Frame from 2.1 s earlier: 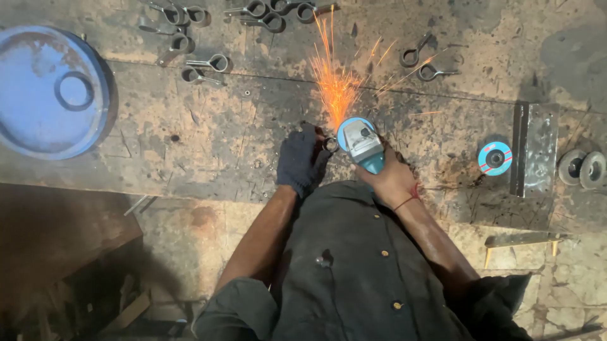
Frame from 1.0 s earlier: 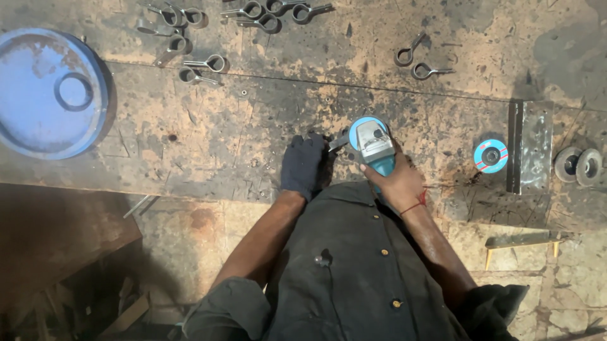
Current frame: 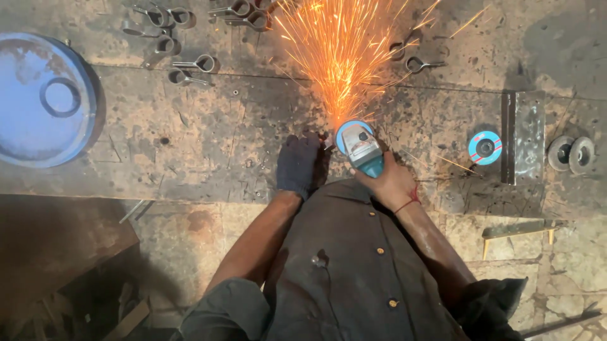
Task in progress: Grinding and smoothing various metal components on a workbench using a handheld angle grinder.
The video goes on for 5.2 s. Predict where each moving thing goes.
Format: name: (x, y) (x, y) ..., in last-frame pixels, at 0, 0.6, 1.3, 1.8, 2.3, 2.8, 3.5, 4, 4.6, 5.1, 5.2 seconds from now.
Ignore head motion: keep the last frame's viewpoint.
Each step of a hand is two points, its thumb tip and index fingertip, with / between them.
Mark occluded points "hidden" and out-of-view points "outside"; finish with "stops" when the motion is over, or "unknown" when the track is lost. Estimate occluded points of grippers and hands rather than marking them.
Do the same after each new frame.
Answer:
teal angle grinder with blue disc: (361, 149) (359, 141) (359, 136) (361, 137) (374, 137) (369, 140) (357, 139) (356, 145) (358, 143) (392, 145) (397, 147)
metal ring clamp with flat tail: (328, 146) (329, 145) (331, 147) (332, 146) (329, 129) (328, 140) (320, 142) (322, 142) (325, 141) (326, 125) (326, 124)
left hand: (325, 154)/(313, 141) (329, 152)/(319, 144) (320, 152)/(312, 136) (323, 154)/(319, 143) (314, 140)/(312, 135) (319, 139)/(315, 134) (321, 138)/(313, 134) (321, 138)/(313, 133) (321, 138)/(313, 133) (310, 115)/(312, 121) (311, 113)/(313, 120)
right hand: (354, 175)/(383, 165) (354, 166)/(381, 145) (352, 161)/(379, 141) (352, 159)/(379, 131) (362, 158)/(394, 141) (358, 164)/(390, 152) (348, 162)/(379, 149) (349, 170)/(378, 152) (350, 166)/(378, 156) (377, 162)/(403, 158) (381, 164)/(402, 155)

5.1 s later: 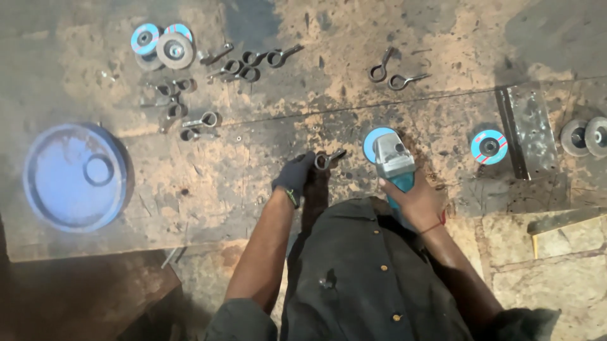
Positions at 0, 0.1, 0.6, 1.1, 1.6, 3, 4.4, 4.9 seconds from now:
teal angle grinder with blue disc: (395, 165) (397, 166) (425, 192) (416, 181) (408, 178) (380, 174) (370, 177) (365, 178)
metal ring clamp with flat tail: (326, 160) (325, 159) (363, 89) (378, 81) stops
metal ring clamp with flat tail: (245, 75) (245, 75) (245, 75) (245, 75) (260, 69) (336, 170) (333, 173) (330, 176)
left hand: (313, 153)/(317, 157) (312, 151)/(317, 156) (359, 104)/(348, 101) (305, 110)/(294, 106) (280, 77)/(268, 75) (328, 176)/(329, 164) stops
right hand: (383, 183)/(409, 174) (385, 185)/(405, 172) (408, 205)/(425, 198) (404, 204)/(402, 194) (391, 195)/(402, 190) (368, 192)/(394, 188) (358, 198)/(387, 193) (356, 200)/(384, 186)

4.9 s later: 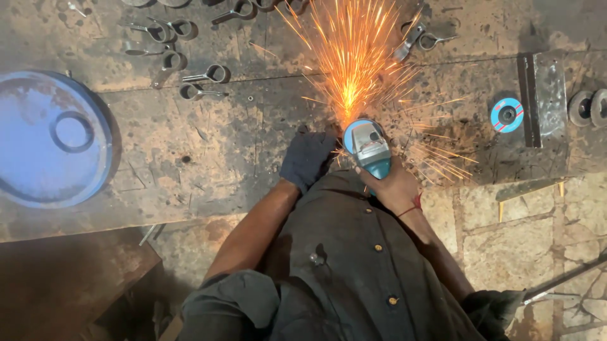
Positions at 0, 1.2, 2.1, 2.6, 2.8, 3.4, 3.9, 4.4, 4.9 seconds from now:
left hand: (335, 150)/(333, 136) (336, 150)/(331, 139) (337, 148)/(333, 137) (336, 151)/(333, 140) (334, 151)/(332, 139) (338, 149)/(328, 125) stops

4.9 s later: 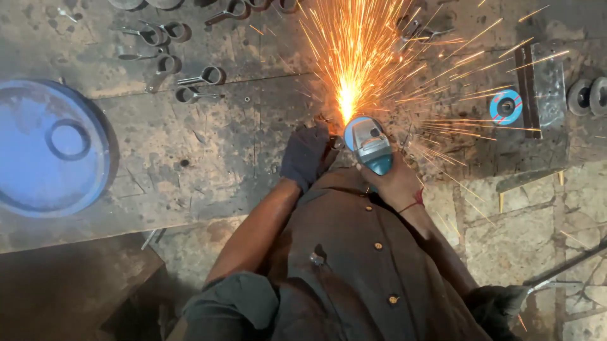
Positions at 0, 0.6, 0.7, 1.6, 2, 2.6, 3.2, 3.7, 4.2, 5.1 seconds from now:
teal angle grinder with blue disc: (370, 147) (372, 147) (370, 146) (370, 147) (373, 145) (370, 146) (391, 147) (384, 145) (374, 143) (378, 138)
metal ring clamp with flat tail: (336, 142) (337, 142) (337, 142) (337, 142) (338, 143) (338, 142) (346, 124) (346, 123) (338, 135) (339, 132)
left hand: (336, 151)/(322, 122) (334, 154)/(323, 125) (335, 154)/(324, 129) (336, 152)/(322, 122) (335, 153)/(323, 122) (337, 152)/(324, 121) (338, 130)/(331, 119) (340, 137)/(329, 120) (337, 145)/(330, 122) (334, 141)/(333, 130)
right hand: (362, 171)/(388, 160) (363, 171)/(390, 161) (361, 169)/(389, 158) (360, 171)/(392, 161) (362, 168)/(393, 160) (360, 170)/(392, 161) (377, 167)/(403, 166) (371, 166)/(398, 165) (362, 164)/(387, 160) (373, 164)/(380, 143)

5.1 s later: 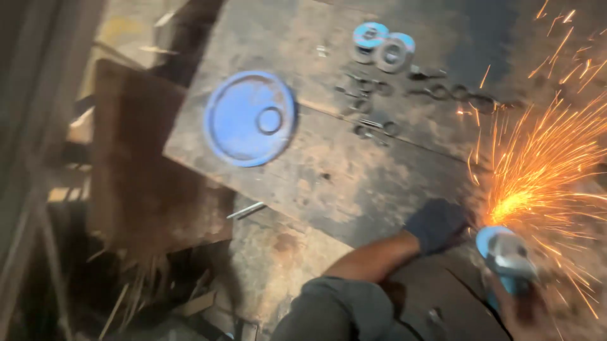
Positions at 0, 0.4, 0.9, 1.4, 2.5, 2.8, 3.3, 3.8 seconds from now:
teal angle grinder with blue disc: (507, 258) (508, 247) (509, 251) (496, 245) (492, 279) (492, 275) stops
metal ring clamp with flat tail: (470, 228) (467, 225) (469, 226) (463, 224) (462, 249) (460, 246) stops
left hand: (462, 233)/(466, 223) (463, 232)/(461, 217) (464, 231)/(463, 211) (456, 234)/(451, 221) (459, 260)/(460, 229) (456, 257)/(458, 222) (455, 256)/(457, 218) (452, 253)/(455, 216)
right hand: (489, 278)/(505, 264) (516, 266)/(527, 246) (499, 257)/(512, 239) (476, 259)/(487, 245) (470, 292)/(500, 303) stops

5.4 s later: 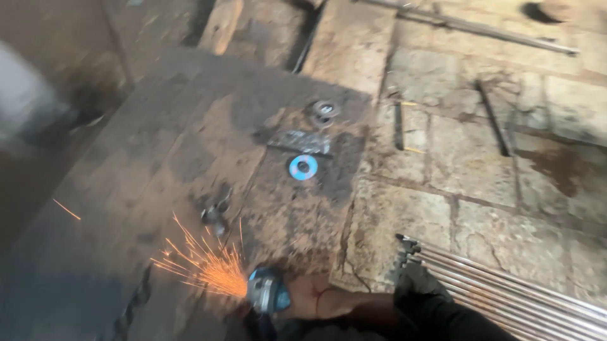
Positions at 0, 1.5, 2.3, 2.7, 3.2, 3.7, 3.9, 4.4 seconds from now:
teal angle grinder with blue disc: (266, 292) (269, 293) (271, 293) (271, 291) (268, 292) (276, 280) (275, 283) (275, 287)
metal ring clamp with flat tail: hidden (244, 328) (244, 327) (245, 327) (245, 327) (228, 318) (228, 315) (232, 326)
left hand: (266, 326)/(257, 328) (248, 329)/(238, 324) (248, 329)/(235, 326) (248, 328)/(237, 326) (249, 328)/(238, 326) (236, 335)/(212, 334) (235, 328)/(222, 327) (235, 335)/(225, 332)
right hand: (273, 314)/(275, 295) (280, 314)/(292, 282) (281, 316)/(294, 282) (280, 314)/(293, 281) (278, 313)/(289, 281) (280, 303)/(295, 278) (279, 307)/(292, 280) (281, 310)/(293, 280)

